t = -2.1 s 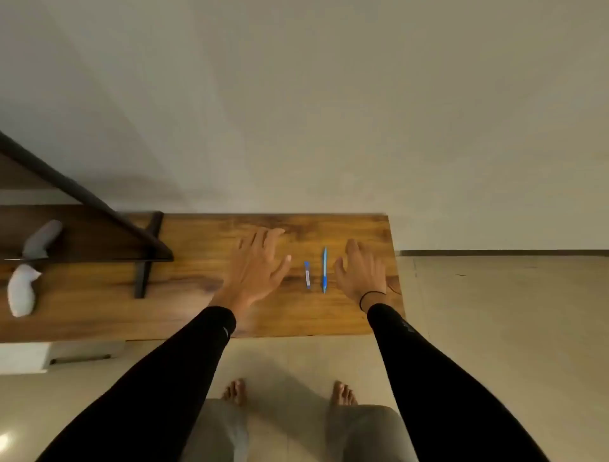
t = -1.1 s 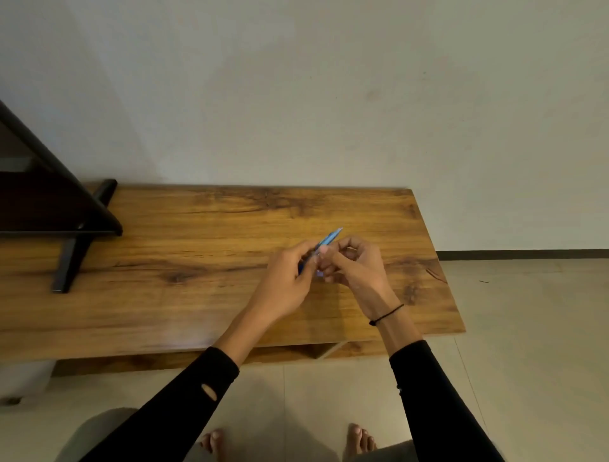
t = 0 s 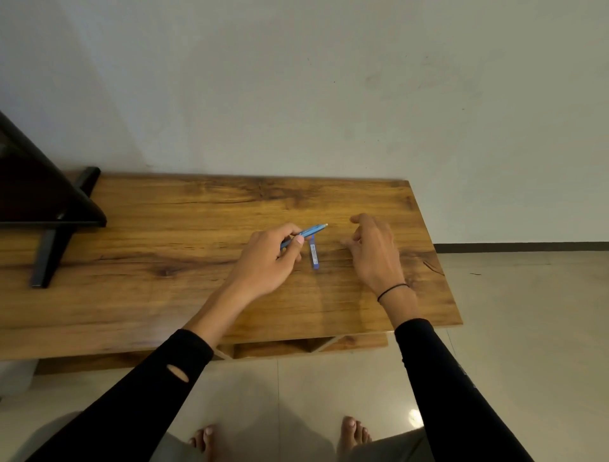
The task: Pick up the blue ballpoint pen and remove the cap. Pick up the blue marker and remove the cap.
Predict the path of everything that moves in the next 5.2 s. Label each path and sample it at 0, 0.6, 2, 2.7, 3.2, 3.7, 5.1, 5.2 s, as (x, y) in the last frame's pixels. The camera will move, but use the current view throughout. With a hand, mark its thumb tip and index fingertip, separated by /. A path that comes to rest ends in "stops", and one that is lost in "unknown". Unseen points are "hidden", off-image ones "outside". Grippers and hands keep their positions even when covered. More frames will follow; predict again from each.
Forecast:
blue mechanical pencil (pen): (299, 237) (304, 240) (285, 264) (297, 275) stops
small translucent purple lead tube: (314, 254) (314, 254) hidden (310, 245) (295, 244) (290, 243) (322, 227) (319, 225)
small blue tube cap: (312, 239) hidden hidden (309, 233) (309, 236) (325, 228) (320, 267) (320, 267)
tiny white pencil eraser: (326, 225) (331, 229) (355, 250) hidden hidden hidden hidden hidden
left hand: (302, 236)/(307, 235) (307, 238)/(311, 236) (294, 253)/(285, 261) (300, 231)/(296, 246) (291, 239)/(296, 240) (287, 240)/(292, 245) (338, 237)/(340, 227) (335, 234)/(338, 225)
right hand: (345, 237)/(350, 222) (335, 228)/(334, 230) (296, 242)/(300, 249) (303, 247)/(320, 266) (315, 230)/(317, 234) (330, 230)/(328, 235) (403, 197)/(346, 189) (403, 197)/(346, 189)

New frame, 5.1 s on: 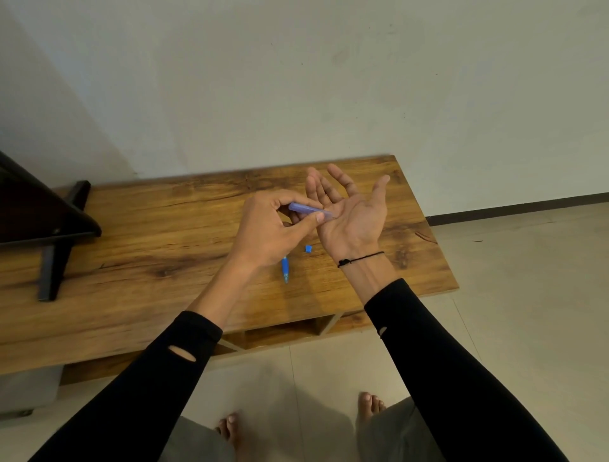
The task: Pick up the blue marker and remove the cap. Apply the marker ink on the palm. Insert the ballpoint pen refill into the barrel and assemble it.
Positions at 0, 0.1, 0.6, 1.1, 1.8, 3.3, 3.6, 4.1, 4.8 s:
blue mechanical pencil (pen): (285, 257) (285, 257) (285, 257) (285, 257) (285, 257) (284, 245) (298, 224) (296, 222) (292, 214)
small translucent purple lead tube: (306, 210) (303, 208) (271, 212) (263, 227) hidden hidden hidden hidden hidden
left hand: (321, 217)/(322, 207) (318, 214)/(320, 205) (287, 216)/(282, 214) (262, 235)/(266, 231) (322, 225)/(320, 218) (295, 243)/(283, 248) (300, 231)/(296, 229) (299, 228)/(296, 223) (297, 222)/(294, 222)
right hand: (381, 169)/(325, 169) (381, 169)/(325, 169) (391, 170)/(334, 166) (389, 167)/(334, 169) (377, 165)/(325, 164) (313, 199)/(316, 202) (320, 189)/(326, 191) (316, 188)/(318, 189) (352, 206)/(338, 205)

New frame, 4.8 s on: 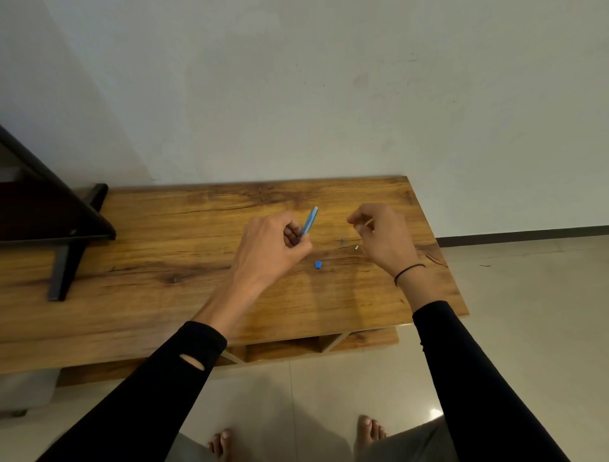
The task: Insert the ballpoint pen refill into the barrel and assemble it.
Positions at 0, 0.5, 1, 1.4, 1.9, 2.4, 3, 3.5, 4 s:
blue mechanical pencil (pen): (305, 231) (305, 234) (306, 241) (309, 244) (309, 248) (299, 239) (293, 241) (295, 244) (302, 229)
clear blue pencil end cap: (342, 243) (342, 243) (342, 243) (342, 243) (342, 243) (342, 243) (336, 223) (327, 224) (334, 207)
tiny white pencil eraser: (357, 248) (347, 235) (335, 219) (332, 221) (328, 219) (323, 217) (322, 221) hidden hidden
right hand: (362, 225)/(348, 223) (361, 243)/(359, 244) (337, 214)/(338, 206) (338, 221)/(333, 217) (340, 228)/(336, 226) (357, 237)/(343, 223) (347, 219)/(344, 217) (334, 224)/(330, 220) (323, 211)/(319, 212)

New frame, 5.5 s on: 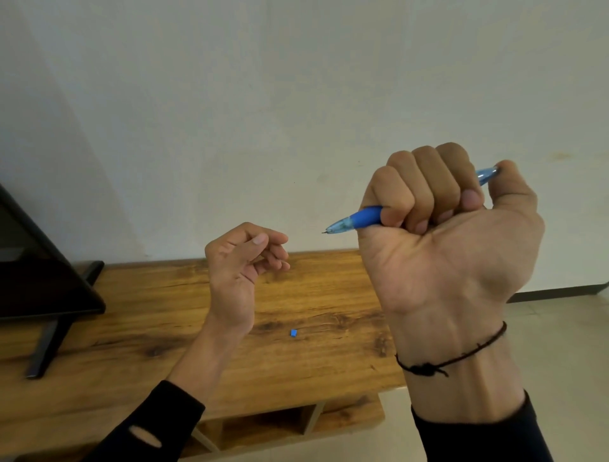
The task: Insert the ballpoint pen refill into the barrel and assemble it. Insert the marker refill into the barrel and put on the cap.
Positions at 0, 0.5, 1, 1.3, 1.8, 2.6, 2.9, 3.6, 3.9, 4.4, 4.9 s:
blue mechanical pencil (pen): hidden hidden (418, 200) (361, 212) (324, 268) (313, 305) (308, 296) stops
small translucent purple lead tube: hidden hidden hidden hidden hidden (252, 310) (248, 314) (266, 317) (281, 313) (282, 314) (287, 313)
small blue tube cap: (293, 332) (293, 332) (293, 332) (293, 332) (293, 332) (293, 332) (293, 326) (293, 310) (293, 303) stops
clear blue pencil end cap: hidden hidden (489, 172) (392, 174) (322, 228) (308, 286) stops
left hand: (261, 238)/(285, 240) (265, 237)/(284, 234) (269, 241)/(286, 235) (277, 247)/(285, 242) (324, 293)/(324, 295) (263, 307)/(252, 304) (252, 313)/(240, 314) (264, 317)/(260, 320) (281, 316)/(278, 314) (287, 312)/(283, 311) (291, 312)/(287, 311)

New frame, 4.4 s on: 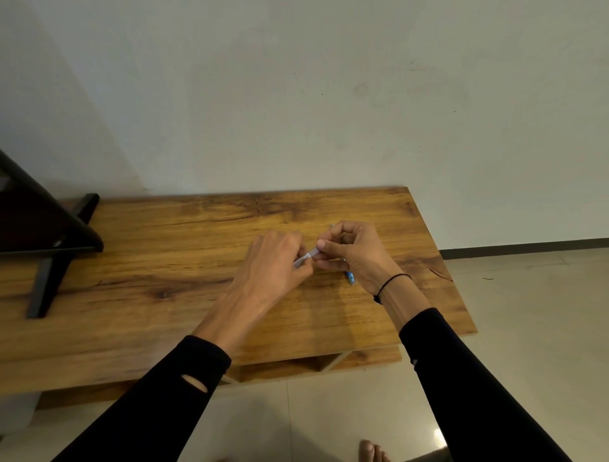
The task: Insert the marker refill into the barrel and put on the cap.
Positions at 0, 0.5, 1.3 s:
small blue tube cap: (320, 250) (323, 246) (303, 245)
left hand: (310, 256)/(305, 254) (315, 255)/(310, 255) (313, 250)/(303, 232)
right hand: (318, 246)/(323, 245) (320, 241)/(325, 241) (318, 241)/(314, 232)

